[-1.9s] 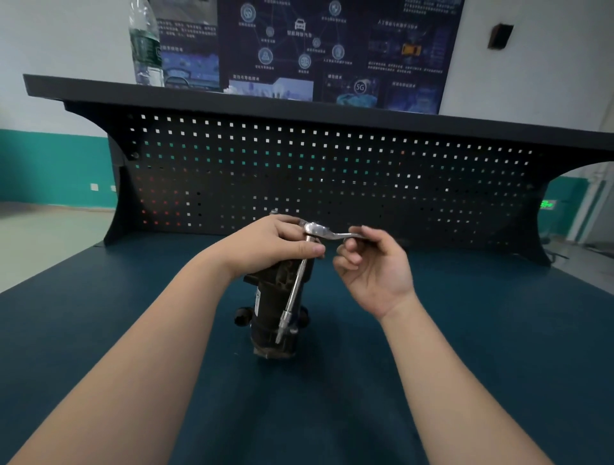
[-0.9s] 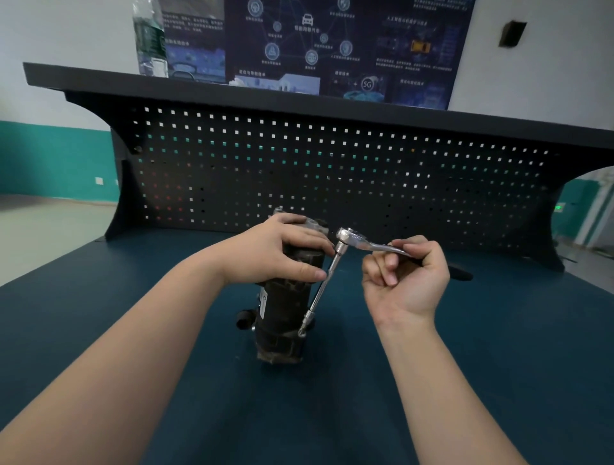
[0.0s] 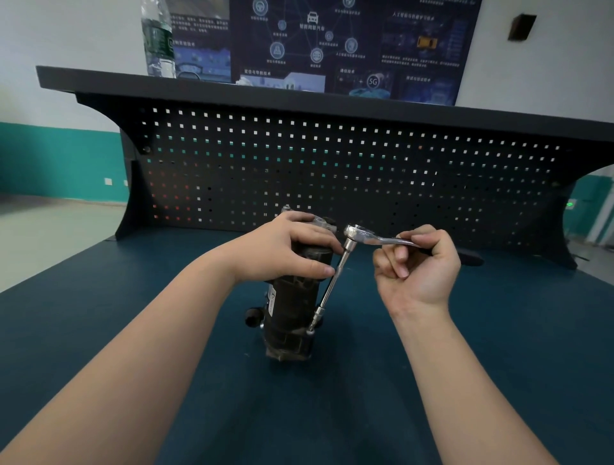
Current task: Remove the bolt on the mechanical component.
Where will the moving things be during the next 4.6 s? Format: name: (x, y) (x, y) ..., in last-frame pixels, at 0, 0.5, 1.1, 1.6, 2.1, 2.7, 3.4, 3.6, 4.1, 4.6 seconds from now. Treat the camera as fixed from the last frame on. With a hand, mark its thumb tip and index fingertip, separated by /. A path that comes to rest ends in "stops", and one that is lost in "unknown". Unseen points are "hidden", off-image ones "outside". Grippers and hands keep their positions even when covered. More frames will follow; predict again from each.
ratchet wrench with extension and black handle: (388, 242) (374, 231) (374, 240) (382, 242) (357, 229) (362, 231) (364, 233) (362, 228) (351, 229) (352, 225)
black cylindrical mechanical component: (294, 290) (293, 291) (294, 291) (296, 290) (287, 287) (286, 288) (285, 288) (285, 287) stops
left hand: (334, 274)/(348, 251) (340, 271)/(348, 253) (336, 257)/(346, 255) (344, 261)/(351, 256) (331, 254)/(339, 245) (324, 263)/(338, 251) (327, 252)/(339, 250) (328, 250)/(337, 247) (329, 252)/(337, 249) (323, 246)/(335, 244)
right hand: (404, 240)/(415, 249) (389, 230)/(395, 232) (374, 233)/(373, 249) (389, 237)/(390, 246) (368, 219)/(379, 232) (369, 223)/(385, 236) (376, 216)/(369, 233) (370, 212)/(370, 226) (360, 213)/(359, 225) (359, 216)/(367, 227)

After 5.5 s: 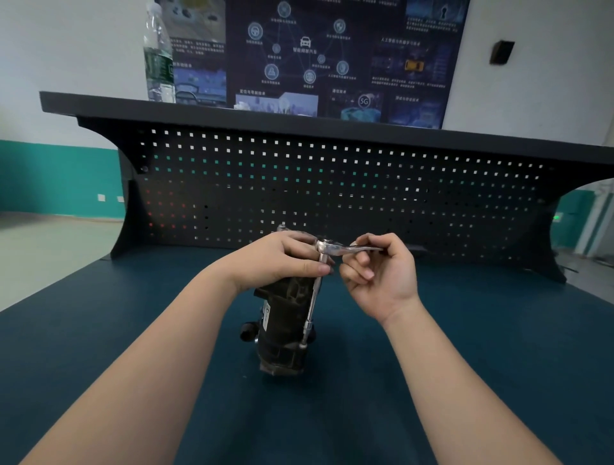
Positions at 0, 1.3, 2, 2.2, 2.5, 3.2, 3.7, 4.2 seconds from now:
ratchet wrench with extension and black handle: (355, 249) (348, 246) (353, 253) (364, 262) (382, 269) (420, 291) (447, 318) (451, 317)
black cylindrical mechanical component: (287, 306) (284, 303) (287, 302) (295, 307) (306, 337) (327, 411) (331, 430) (336, 431)
left hand: (330, 272)/(338, 267) (324, 268)/(331, 260) (291, 253)/(295, 228) (293, 265)/(306, 234) (293, 284)/(309, 248) (409, 354)/(405, 341) (405, 368)/(415, 349) (414, 376)/(414, 360)
right hand: (365, 238)/(363, 245) (354, 235)/(359, 247) (341, 237)/(316, 219) (351, 241)/(330, 224) (362, 251)/(332, 231) (389, 283)/(395, 245) (507, 274)/(490, 300) (473, 293)/(482, 318)

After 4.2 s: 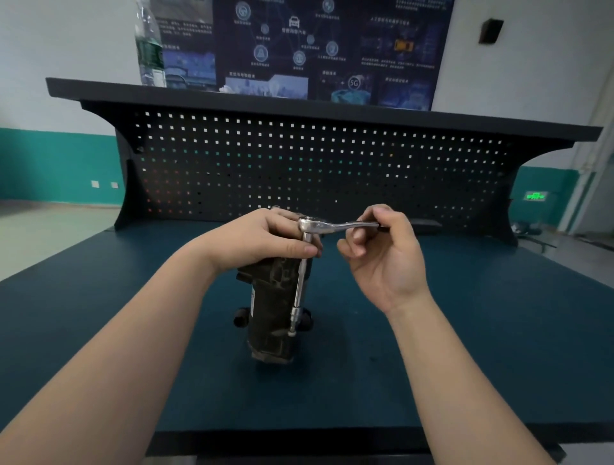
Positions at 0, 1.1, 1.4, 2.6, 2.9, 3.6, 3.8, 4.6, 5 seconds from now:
ratchet wrench with extension and black handle: (350, 225) (362, 226) (357, 228) (349, 229) (338, 222) (345, 223) (346, 225) (341, 218) (352, 219)
black cylindrical mechanical component: (276, 290) (280, 284) (278, 284) (276, 283) (274, 281) stops
left hand: (323, 257)/(328, 253) (332, 244)/(342, 243) (331, 248)/(332, 249) (325, 252)/(328, 250) (325, 250)/(328, 249) (321, 245)/(324, 250) (326, 248)/(325, 249) (323, 241)/(329, 247) (325, 239)/(328, 244)
right hand: (365, 210)/(366, 223) (374, 213)/(380, 230) (367, 203)/(367, 233) (360, 202)/(361, 237) (343, 200)/(346, 217) (355, 205)/(355, 217) (360, 202)/(353, 231) (349, 201)/(349, 212) (364, 194)/(358, 214)

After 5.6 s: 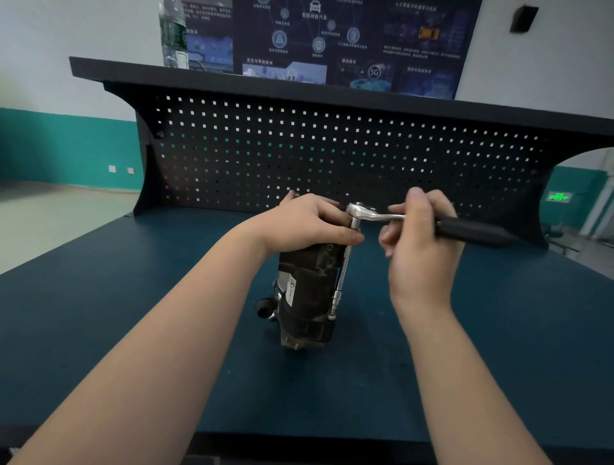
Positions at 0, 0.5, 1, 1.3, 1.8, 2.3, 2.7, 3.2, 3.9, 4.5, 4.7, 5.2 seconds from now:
ratchet wrench with extension and black handle: (397, 218) (386, 220) (391, 213) (382, 208) (364, 208) (377, 207) (383, 221) (381, 215) (379, 209) (370, 207) (378, 205) (376, 204)
black cylindrical mechanical component: (309, 274) (311, 270) (311, 270) (309, 272) (308, 272) (301, 271) (301, 270) (304, 268) (301, 266) stops
left hand: (367, 237)/(370, 240) (371, 234)/(370, 238) (365, 231)/(364, 236) (367, 251)/(358, 247) (363, 229)/(369, 234) (356, 233)/(355, 240) (349, 232)/(356, 237) (358, 227)/(359, 233) (357, 229)/(358, 234) (359, 228)/(360, 233) (354, 224)/(350, 231) (357, 222)/(350, 232)
right hand: (413, 188)/(396, 218) (403, 198)/(388, 228) (399, 197)/(399, 212) (392, 188)/(388, 203) (365, 183)/(370, 199) (386, 179)/(395, 202) (396, 200)/(395, 230) (392, 194)/(386, 223) (390, 187)/(386, 203) (379, 191)/(379, 202) (389, 187)/(383, 203) (386, 190)/(379, 203)

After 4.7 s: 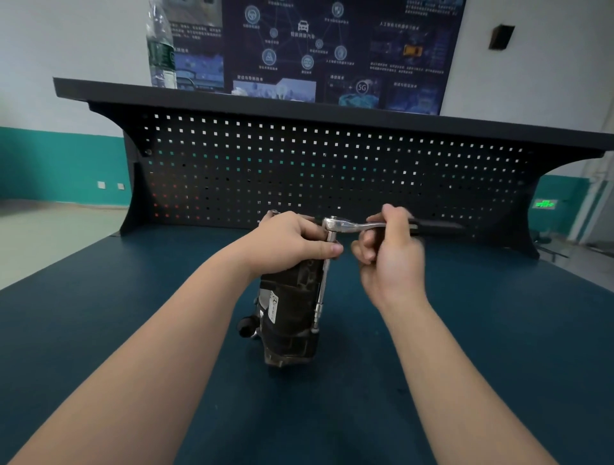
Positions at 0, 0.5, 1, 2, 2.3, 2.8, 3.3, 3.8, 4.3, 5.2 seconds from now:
ratchet wrench with extension and black handle: (368, 226) (367, 225) (368, 225) (366, 228) (353, 223) (355, 223) (363, 223) (359, 228) (352, 229) (351, 222)
left hand: (345, 246)/(341, 253) (348, 244)/(341, 254) (341, 243)/(344, 242) (338, 248)/(341, 246) (338, 247)/(340, 246) (337, 249)/(341, 246) (339, 241)/(341, 238) (330, 241)/(337, 239) (333, 241)/(338, 241) (336, 241)/(339, 241)
right hand: (380, 207)/(374, 224) (377, 210)/(369, 224) (381, 209)/(370, 223) (375, 210)/(364, 225) (364, 206)/(356, 218) (364, 207)/(355, 220) (370, 202)/(360, 221) (361, 208)/(352, 231) (356, 209)/(349, 235) (357, 211)/(369, 220)

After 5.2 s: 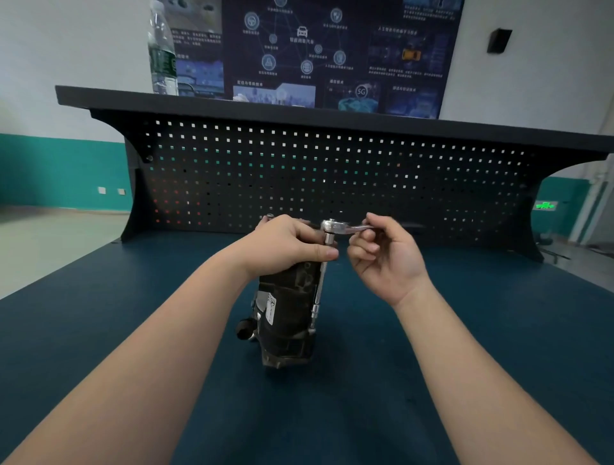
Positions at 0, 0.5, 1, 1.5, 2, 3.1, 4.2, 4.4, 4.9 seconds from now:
ratchet wrench with extension and black handle: (357, 229) (362, 228) (353, 232) (346, 238) (352, 225) (356, 228) (350, 236) (355, 225) (355, 226)
black cylindrical mechanical component: (289, 292) (289, 292) (290, 292) (287, 291) (284, 290) (283, 289) (281, 290) stops
left hand: (343, 250)/(345, 249) (342, 249)/(343, 251) (351, 253)/(345, 255) (339, 253)/(342, 253) (333, 250)/(335, 246) (332, 249)/(335, 247) (328, 255)/(333, 253) (335, 255)/(332, 257) (329, 251)/(330, 252)
right hand: (363, 218)/(376, 227) (365, 205)/(375, 226) (348, 213)/(356, 238) (345, 221)/(349, 242) (361, 209)/(363, 219) (358, 212)/(360, 228) (346, 221)/(349, 240) (355, 211)/(356, 226) (361, 213)/(362, 225)

